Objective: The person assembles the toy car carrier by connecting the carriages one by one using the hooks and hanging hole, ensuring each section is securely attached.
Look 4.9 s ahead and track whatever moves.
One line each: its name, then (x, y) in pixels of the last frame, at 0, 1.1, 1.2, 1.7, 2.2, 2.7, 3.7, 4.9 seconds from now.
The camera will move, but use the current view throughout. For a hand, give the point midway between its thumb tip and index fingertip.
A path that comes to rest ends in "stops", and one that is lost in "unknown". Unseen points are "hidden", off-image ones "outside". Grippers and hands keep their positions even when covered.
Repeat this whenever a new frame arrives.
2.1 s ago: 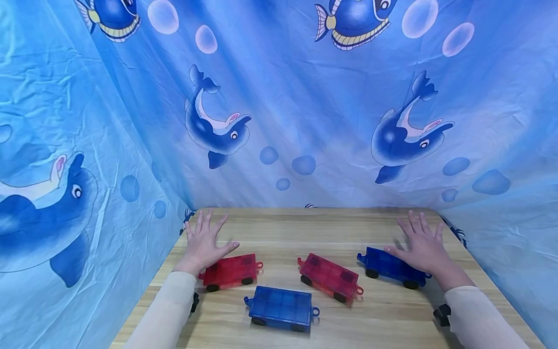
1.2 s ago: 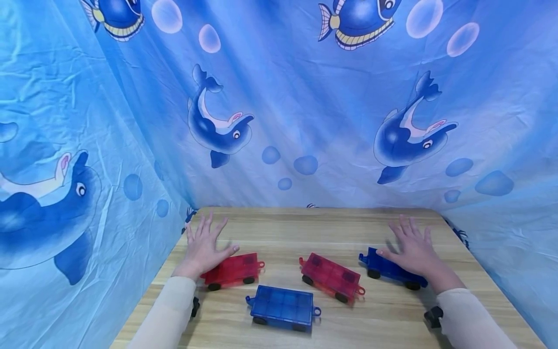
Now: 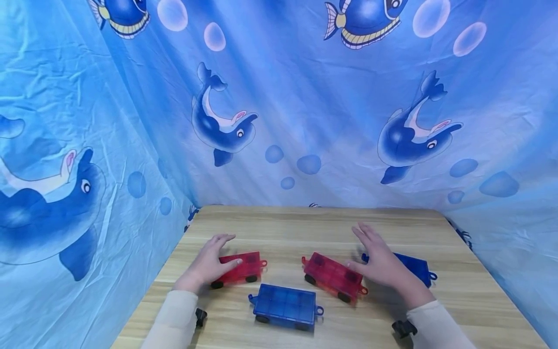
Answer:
blue toy carriage: (286, 305) (286, 305) (286, 305) (286, 305) (286, 305) (285, 304) (286, 300) (287, 281)
left hand: (231, 250) (236, 261) (236, 263) (236, 269) (234, 270) (233, 269) (229, 266) (225, 264)
right hand: (346, 247) (315, 267) (312, 271) (305, 287) (301, 298) (300, 305) (298, 306) (297, 288)

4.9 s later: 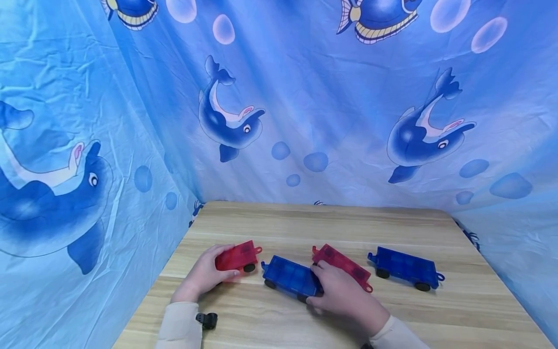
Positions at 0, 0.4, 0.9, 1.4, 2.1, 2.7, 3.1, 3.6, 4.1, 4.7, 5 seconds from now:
left hand: (231, 260) (232, 262) (234, 264) (234, 264) (235, 265) (234, 266) (234, 265) (234, 265) (234, 270) (225, 269) (223, 269)

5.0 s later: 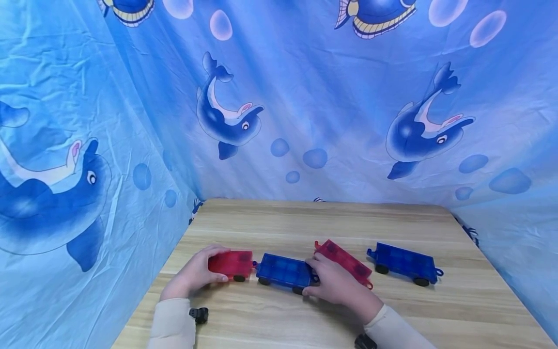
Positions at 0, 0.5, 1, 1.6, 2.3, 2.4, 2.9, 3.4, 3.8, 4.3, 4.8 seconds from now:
red toy carriage: (226, 265) (226, 264) (226, 264) (226, 264) (225, 264) (223, 264) (218, 264) stops
blue toy carriage: (285, 271) (285, 272) (285, 272) (285, 272) (284, 272) (282, 272) (277, 271) (276, 273) (276, 273) (273, 269) (274, 268)
red toy carriage: (344, 263) (344, 263) (344, 263) (343, 263) (342, 265) (342, 265) (342, 268) (342, 268) (341, 269) (339, 273) (339, 275)
left hand: (222, 266) (225, 261) (248, 254) (290, 271) (293, 277) (291, 276) (286, 275) (284, 277) (284, 276) stops
right hand: (300, 278) (306, 274) (328, 264) (335, 266) (338, 270) (339, 270) (341, 272) (339, 272) (339, 273) (337, 276) (335, 278)

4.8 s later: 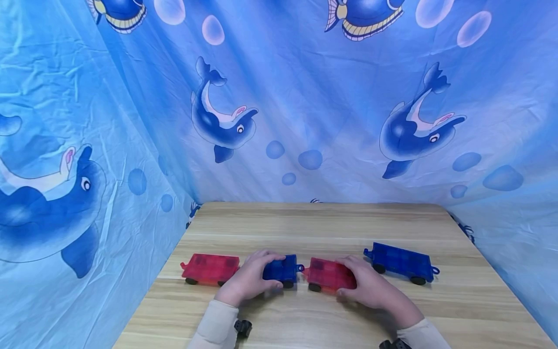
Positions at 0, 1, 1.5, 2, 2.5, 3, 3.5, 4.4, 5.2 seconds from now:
red toy carriage: (211, 269) (211, 269) (211, 269) (211, 269) (211, 269) (208, 269) (206, 268) (199, 268) (201, 269)
blue toy carriage: (270, 269) (271, 270) (271, 270) (269, 271) (269, 270) (267, 272) (265, 272) (259, 270) (260, 270)
red toy carriage: (335, 275) (334, 278) (334, 278) (332, 277) (332, 278) (332, 278) (331, 277) (322, 273) (322, 274)
left hand: (279, 273) (280, 274) (280, 274) (278, 274) (278, 275) (276, 277) (274, 276) (266, 273) (278, 265)
right hand: (331, 279) (329, 281) (328, 281) (328, 280) (327, 281) (328, 281) (331, 279) (334, 277) (345, 266)

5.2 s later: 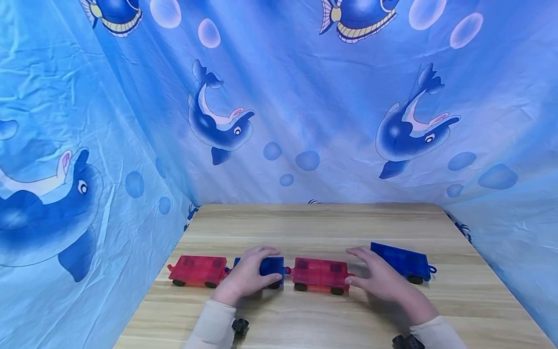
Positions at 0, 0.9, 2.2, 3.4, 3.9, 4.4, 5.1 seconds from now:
blue toy carriage: (400, 261) (398, 260) (397, 263) (387, 272) (385, 274) (382, 276) (377, 278)
left hand: (276, 266) (323, 273) (323, 280) stops
right hand: (342, 267) (383, 256) (386, 261) (375, 272) (374, 275) (369, 276) (365, 279)

